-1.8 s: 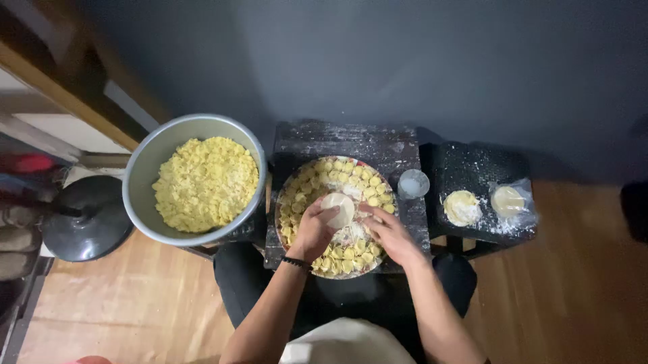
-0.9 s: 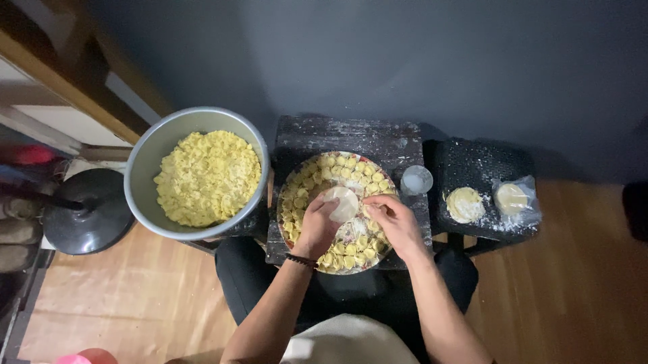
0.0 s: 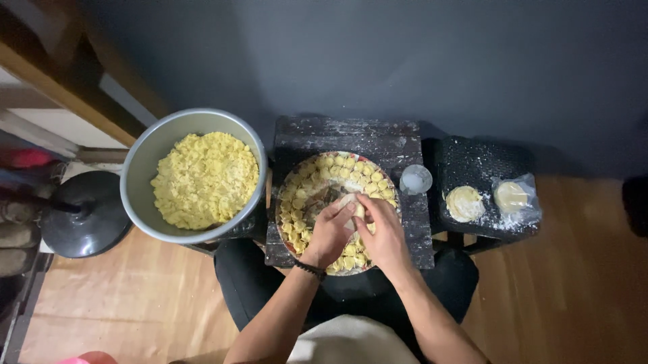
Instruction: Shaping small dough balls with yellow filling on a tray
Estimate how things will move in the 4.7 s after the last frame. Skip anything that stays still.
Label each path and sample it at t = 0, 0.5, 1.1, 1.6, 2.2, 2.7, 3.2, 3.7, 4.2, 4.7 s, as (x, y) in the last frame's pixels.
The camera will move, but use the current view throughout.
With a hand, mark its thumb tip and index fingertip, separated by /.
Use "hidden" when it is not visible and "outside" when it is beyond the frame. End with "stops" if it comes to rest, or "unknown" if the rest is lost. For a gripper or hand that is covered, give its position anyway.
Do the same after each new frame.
round dough wrapper (dumpling): (349, 209) (351, 215) (349, 212) (351, 212) (352, 213) (353, 215) (355, 215) (353, 217) (355, 220) (358, 223)
left hand: (362, 200)/(364, 197) (357, 203)/(361, 199) (358, 211)/(356, 195) (363, 214)/(361, 200) (360, 211)/(357, 201) (364, 215)/(362, 201) (364, 216)/(363, 203) (365, 217)/(365, 203) (358, 219)/(357, 207) (365, 226)/(367, 209)
right hand: (358, 220)/(356, 199) (359, 225)/(360, 205) (372, 218)/(378, 203) (365, 222)/(364, 208) (364, 220)/(366, 210) (364, 223)/(362, 212) (364, 221)/(370, 209) (365, 224)/(362, 213) (374, 226)/(369, 210) (369, 230)/(367, 219)

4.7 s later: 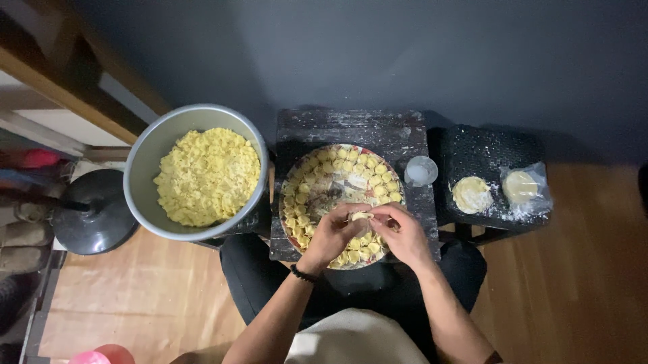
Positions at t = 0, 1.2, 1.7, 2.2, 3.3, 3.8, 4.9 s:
round dough wrapper (dumpling): (361, 217) (361, 218) (361, 215) (360, 215) (372, 223) (372, 234) (361, 239)
left hand: (368, 221)/(370, 203) (370, 222)/(374, 209) (366, 217)/(366, 207) (368, 215)/(372, 205) (381, 240)/(377, 206) (396, 250)/(394, 227) (391, 256)/(383, 241)
right hand: (372, 224)/(371, 213) (372, 224)/(371, 216) (374, 224)/(375, 215) (376, 221)/(379, 210) (387, 231)/(388, 217) (382, 236)/(381, 224) (376, 238)/(365, 229)

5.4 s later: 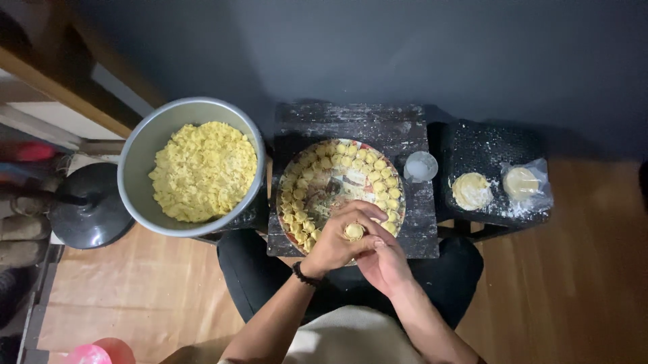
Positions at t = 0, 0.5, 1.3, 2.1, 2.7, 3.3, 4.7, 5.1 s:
round dough wrapper (dumpling): (354, 232) (357, 228) (360, 224) (358, 241) (396, 211) hidden hidden hidden
left hand: (385, 245)/(377, 235) (387, 235)/(373, 228) (388, 230)/(375, 224) (385, 253)/(373, 245) (370, 224)/(367, 213) (364, 240)/(370, 230) (355, 212)/(361, 202) (360, 217)/(363, 208)
right hand: (364, 235)/(355, 213) (374, 235)/(364, 218) (375, 231)/(365, 216) (363, 244)/(357, 238) (383, 212)/(390, 205) (363, 218)/(358, 217) (403, 224)/(407, 217) (402, 220)/(405, 214)

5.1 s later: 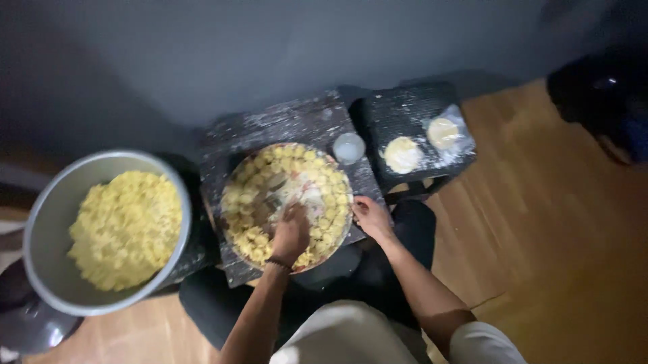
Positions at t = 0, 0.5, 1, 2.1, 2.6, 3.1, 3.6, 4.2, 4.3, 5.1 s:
round floured dough wrapper: (403, 155) (400, 155) (400, 153) (393, 155) (365, 184) (360, 192) (369, 184) (348, 191) (348, 191) (343, 180)
left hand: (307, 219)/(308, 209) (303, 223)/(301, 210) (307, 222)/(308, 213) (325, 205)/(328, 200) (364, 188)/(359, 182) (352, 195)/(353, 183) (353, 190)/(347, 178) (344, 182)/(358, 181) (339, 189)/(354, 186) (338, 184)/(342, 189)
right hand: (352, 206)/(353, 199) (398, 162)/(403, 161) (396, 162)/(402, 157) (394, 150)/(394, 144) (375, 175)/(379, 172) (363, 189)/(366, 182) (380, 178)/(380, 175) (345, 218)/(349, 186) (344, 216)/(345, 184) (338, 230)/(337, 195)

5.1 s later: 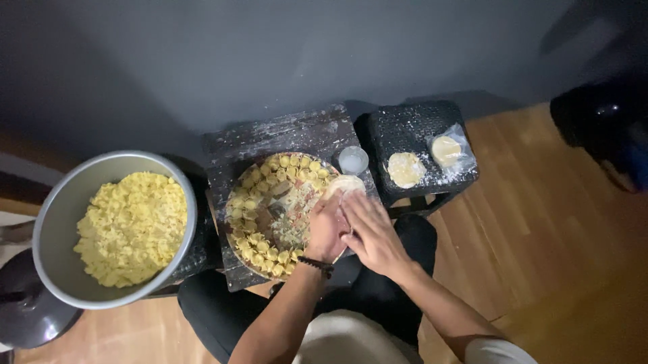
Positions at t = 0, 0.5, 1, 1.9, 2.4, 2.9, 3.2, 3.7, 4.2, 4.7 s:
round floured dough wrapper: (346, 190) (353, 205) (351, 213) (334, 212) (216, 209) (104, 247) (109, 244) stops
left hand: (342, 194)/(345, 199) (352, 198)/(357, 193) (351, 206)/(353, 192) (344, 212)/(340, 204) (214, 204)/(210, 194) (68, 250)/(84, 228) (69, 253)/(95, 225) (76, 247)/(98, 222) stops
right hand: (339, 238)/(341, 204) (366, 207)/(361, 181) (358, 206)/(360, 203) (350, 198)/(348, 183) (261, 220)/(254, 197) (163, 240)/(156, 235) (157, 247)/(162, 238) (168, 248)/(173, 240) (173, 238)/(177, 238) (160, 231)/(150, 222)

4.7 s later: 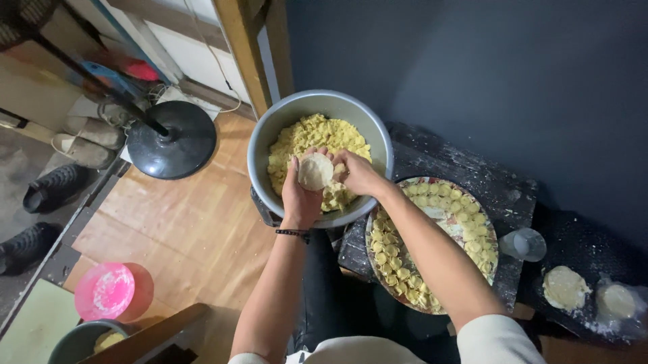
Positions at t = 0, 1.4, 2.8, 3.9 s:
round floured dough wrapper: (315, 171) (416, 235) (451, 236) (477, 243)
left hand: (294, 157)/(312, 147) (418, 222)/(418, 220) (455, 221)/(450, 223) (460, 213)/(488, 225)
right hand: (335, 182)/(332, 169) (477, 260)/(466, 247) (494, 257)/(488, 264) (506, 256)/(499, 249)

